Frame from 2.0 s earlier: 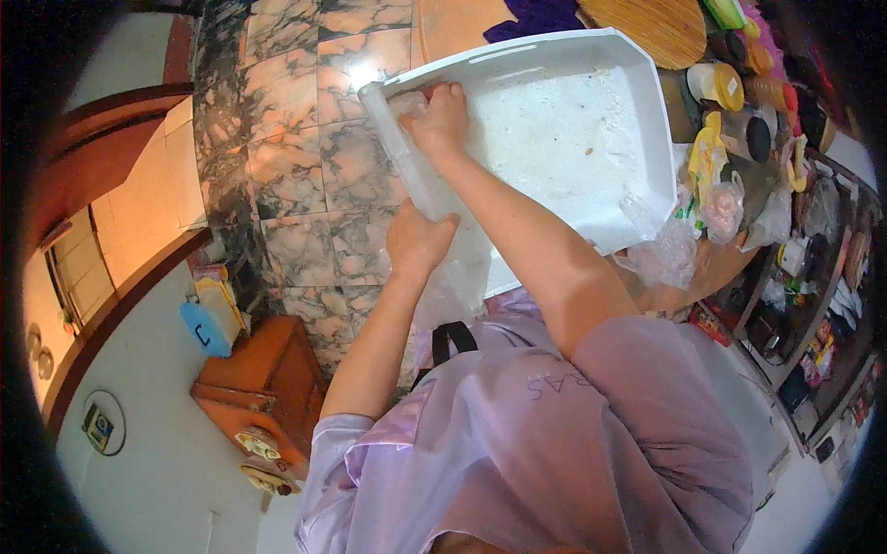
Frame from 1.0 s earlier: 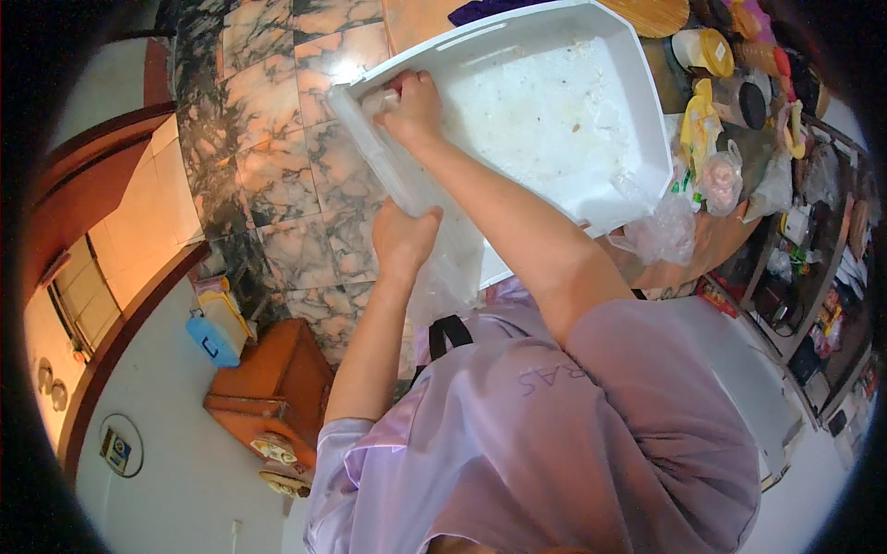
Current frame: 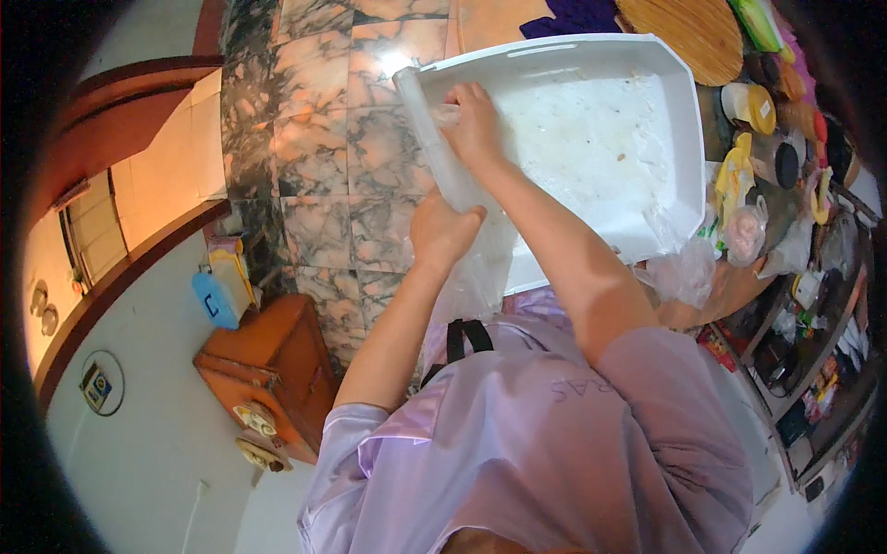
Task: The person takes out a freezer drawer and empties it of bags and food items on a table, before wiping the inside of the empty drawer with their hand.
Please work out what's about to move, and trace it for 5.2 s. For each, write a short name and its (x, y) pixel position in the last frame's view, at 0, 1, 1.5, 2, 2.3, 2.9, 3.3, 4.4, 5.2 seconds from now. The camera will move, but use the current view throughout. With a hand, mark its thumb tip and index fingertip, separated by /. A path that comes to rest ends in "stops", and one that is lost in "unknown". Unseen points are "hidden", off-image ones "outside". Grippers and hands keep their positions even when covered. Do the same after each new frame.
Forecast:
small meat piece in clear plastic: (445, 115) (583, 172) (524, 186) (538, 185) (544, 190) (558, 201) (560, 205) (568, 214) (564, 181)
empty clear plastic bag: (462, 284) (426, 265) (462, 279) (465, 277) (467, 275) (465, 270) (464, 271) (473, 279) (476, 274)
left hand: (477, 211)/(459, 195) (471, 194)/(420, 173) (530, 198)/(518, 179) (525, 187)/(520, 174) (527, 186)/(524, 180) (542, 194)/(540, 200) (545, 197)/(543, 201) (583, 236)/(569, 193) (551, 202)/(559, 179)
right hand: (438, 121)/(451, 99) (607, 185)/(601, 179) (581, 194)/(590, 176) (560, 215)/(562, 176) (565, 215)/(570, 180) (582, 208)/(584, 193) (585, 208)/(581, 195) (651, 214)/(650, 201) (568, 294)/(567, 290)

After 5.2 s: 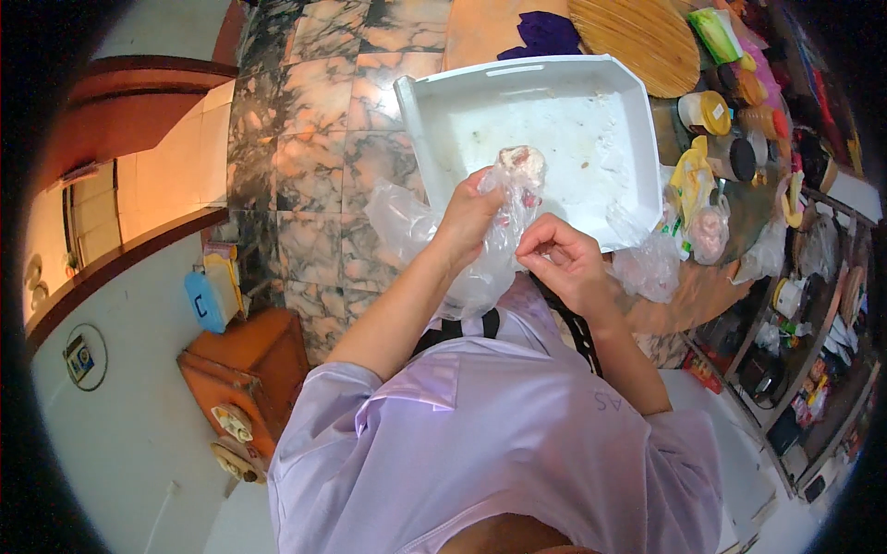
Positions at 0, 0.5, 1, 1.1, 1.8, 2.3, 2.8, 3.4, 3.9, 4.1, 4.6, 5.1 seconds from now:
small meat piece in clear plastic: (521, 169) (527, 174) (562, 180) (562, 178) (565, 184) (560, 184) (538, 177) (544, 185) (554, 189) (552, 187) (563, 189) (564, 191)
empty clear plastic bag: (448, 256) (447, 255) (449, 260) (447, 259) (454, 257) (460, 258) (465, 260) (467, 264) (467, 264) (467, 265) (440, 255) (442, 248)
left hand: (513, 192)/(521, 175) (518, 191)/(519, 171) (528, 192)/(531, 182) (537, 196)/(527, 190) (532, 175)/(529, 181) (540, 177)/(534, 180) (521, 158)/(529, 173) (530, 175)/(537, 188) (541, 198)/(539, 199) (538, 196)/(537, 199) (552, 219)/(534, 170) (537, 192)/(529, 188)
right hand: (526, 260)/(524, 255) (546, 255)/(544, 241) (563, 184)/(572, 166) (566, 182)/(575, 166) (590, 177)/(572, 170) (587, 177)/(569, 173) (559, 186)/(554, 168) (551, 188)/(546, 170) (575, 180)/(553, 179) (579, 177)/(552, 178) (591, 174)/(560, 187) (555, 204)/(552, 196)

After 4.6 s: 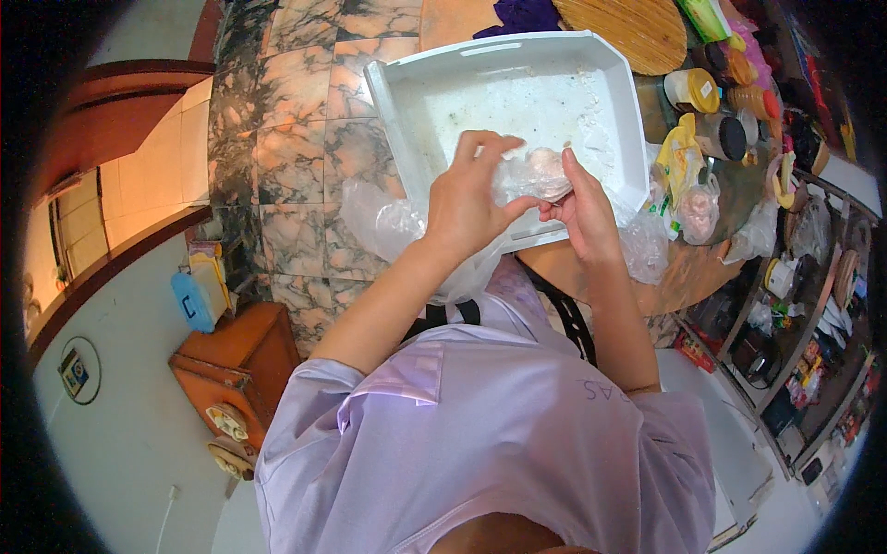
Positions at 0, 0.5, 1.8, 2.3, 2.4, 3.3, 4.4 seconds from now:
small meat piece in clear plastic: (543, 169) (544, 171) (545, 171) (534, 177) (532, 176) (559, 157) (585, 150)
empty clear plastic bag: (416, 242) (419, 235) (455, 254) (450, 252) (457, 254) (454, 257) (462, 262)
left hand: (532, 200)/(511, 150) (515, 173)/(507, 169) (524, 168)/(517, 163) (523, 159)/(522, 158) (520, 157)/(521, 159) (533, 177)/(524, 178) (540, 158)/(521, 141)
right hand: (572, 153)/(540, 167) (534, 185)/(532, 177) (551, 182)/(545, 173) (542, 185)/(535, 181) (542, 185)/(535, 181) (563, 163)/(570, 154) (597, 159)/(590, 139)

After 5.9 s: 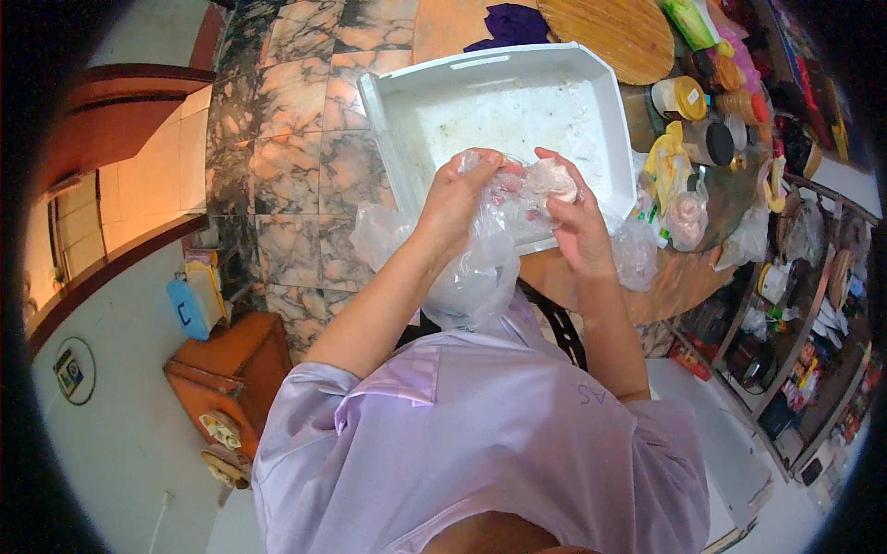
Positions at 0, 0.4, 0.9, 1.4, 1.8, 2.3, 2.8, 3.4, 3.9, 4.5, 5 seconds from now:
small meat piece in clear plastic: (549, 183) (556, 180) (547, 187) (516, 165) (521, 173) (526, 165) (547, 162) (515, 230) (613, 218) (600, 304) (641, 305)
empty clear plastic bag: (457, 271) (453, 270) (444, 263) (446, 261) (441, 256) (446, 262) (442, 269) (443, 273) (451, 279) (437, 244) (431, 215)
left hand: (497, 155)/(505, 158) (528, 181)/(522, 174) (525, 175)/(519, 173) (498, 152)/(487, 159) (501, 158)/(492, 159) (493, 151)/(487, 156) (517, 178)/(505, 179) (507, 183)/(506, 190) (503, 197)/(501, 195) (552, 281)/(565, 265) (539, 278)/(559, 263)
right hand: (551, 201)/(543, 155) (558, 199)/(543, 156) (552, 201)/(532, 170) (582, 194)/(564, 169) (541, 184)/(537, 169) (554, 185)/(554, 184) (583, 174)/(579, 171) (529, 202)/(527, 199) (641, 227)/(641, 227) (625, 298)/(620, 261) (645, 309)/(652, 296)

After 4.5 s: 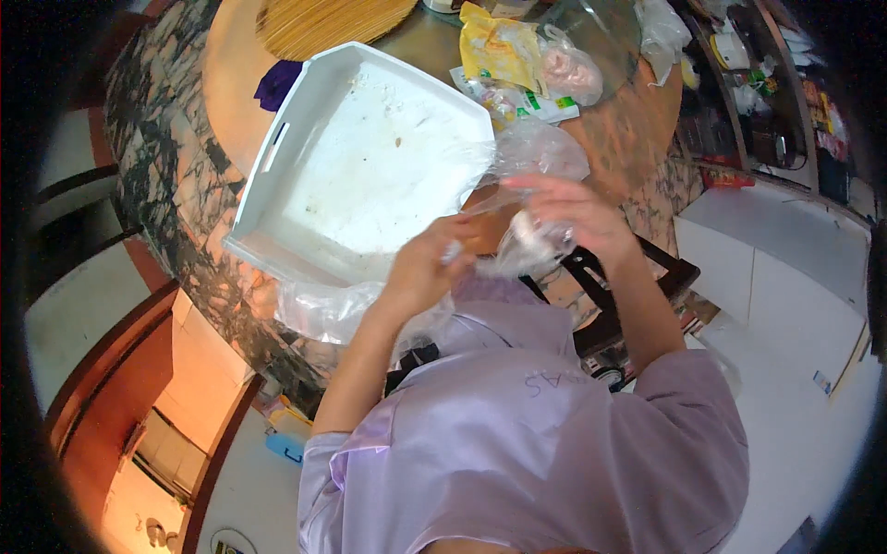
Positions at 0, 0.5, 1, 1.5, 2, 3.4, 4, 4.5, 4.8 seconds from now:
white plastic freezer drawer: (364, 169) (364, 169) (364, 169) (364, 169) (364, 169) (364, 169) (364, 169) (371, 190) (329, 227)
small meat piece in clear plastic: (531, 235) (603, 187) (641, 181) (604, 209) (580, 187) (548, 141) hidden hidden hidden
empty clear plastic bag: (346, 309) (349, 278) (330, 265) (353, 259) (351, 269) (324, 314) (338, 343) (350, 333) (325, 370)
left hand: (469, 253)/(471, 229) (480, 247)/(489, 218) (476, 241)/(480, 212) (500, 247)/(511, 228) (495, 254)/(507, 232) (306, 301)/(292, 315) (335, 277)/(320, 275) (323, 272)/(322, 270) (289, 319)/(293, 308)
right hand: (547, 212)/(520, 179) (616, 185)/(616, 167) (661, 178)/(642, 160) (641, 216)/(603, 166) (587, 164)/(572, 159) (537, 167)/(536, 158) (540, 166)/(539, 151) (466, 275)/(462, 269) (399, 288)/(399, 282)

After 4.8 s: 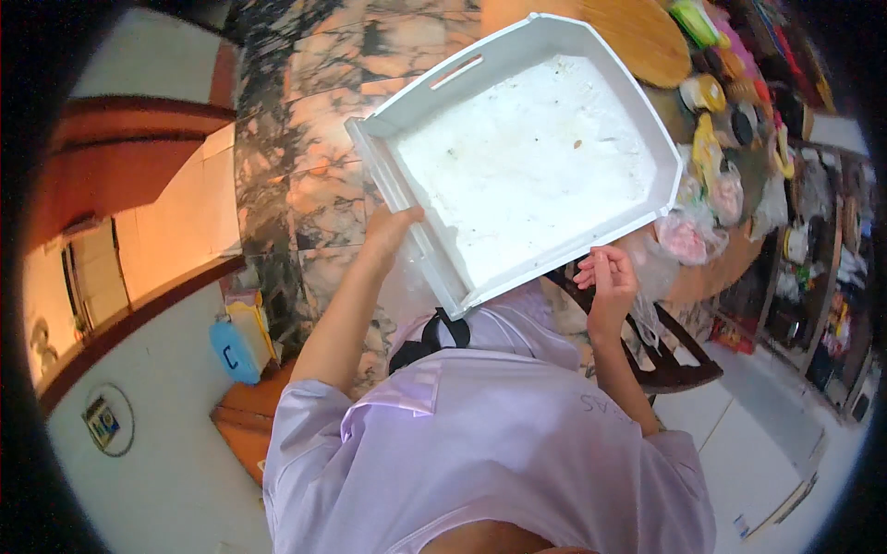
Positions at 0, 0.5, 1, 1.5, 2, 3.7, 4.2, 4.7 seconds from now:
white plastic freezer drawer: (516, 166) (362, 112) (206, 135) (143, 160) (113, 182) (90, 207) (79, 216) (72, 230)
empty clear plastic bag: (407, 288) (306, 280) (218, 254) (155, 242) (133, 219) (98, 253) (83, 265) (77, 271)
left hand: (419, 210)/(416, 206) (289, 208)/(291, 199) (193, 234)/(190, 229) (137, 227)/(144, 225) (120, 229)/(127, 223) (89, 253)/(98, 253) (77, 263)/(84, 262) (71, 269)/(77, 267)
right hand: (598, 254)/(594, 249) (416, 142)/(450, 111) (244, 117)/(251, 103) (133, 132)/(146, 115) (93, 145)/(101, 135) unknown

